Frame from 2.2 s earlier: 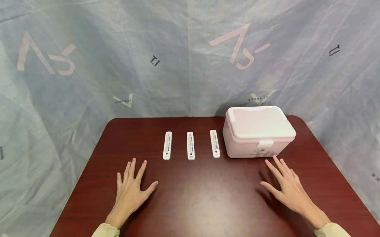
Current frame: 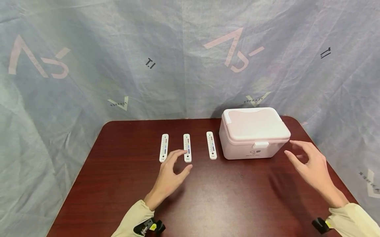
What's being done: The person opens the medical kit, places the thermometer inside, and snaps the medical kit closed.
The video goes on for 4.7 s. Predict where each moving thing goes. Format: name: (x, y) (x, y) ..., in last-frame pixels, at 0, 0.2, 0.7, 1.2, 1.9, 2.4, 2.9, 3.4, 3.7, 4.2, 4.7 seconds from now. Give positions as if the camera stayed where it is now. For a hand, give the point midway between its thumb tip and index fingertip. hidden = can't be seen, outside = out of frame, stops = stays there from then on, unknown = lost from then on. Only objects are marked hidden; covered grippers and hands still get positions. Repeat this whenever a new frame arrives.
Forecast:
left hand: (190, 160) (196, 159) (207, 158) (215, 156) (228, 155) (234, 155) (240, 153) (247, 153) (249, 153) (252, 152) (258, 149)
right hand: (289, 147) (290, 145) (289, 140) (289, 136) (286, 132) (283, 132) (280, 133) stops

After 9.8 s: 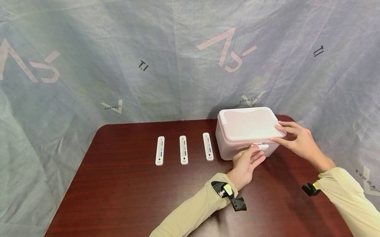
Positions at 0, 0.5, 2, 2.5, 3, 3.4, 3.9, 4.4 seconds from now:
left hand: (259, 146) (260, 149) (253, 155) (250, 155) (243, 157) (238, 157) (230, 152) (226, 146)

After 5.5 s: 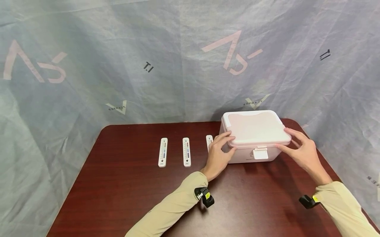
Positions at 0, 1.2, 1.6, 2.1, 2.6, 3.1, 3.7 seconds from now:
left hand: (237, 143) (238, 140) (238, 139) (239, 137) (238, 132) (239, 128) (240, 124)
right hand: (282, 138) (284, 135) (285, 133) (286, 132) (288, 129) (288, 126) (289, 122)

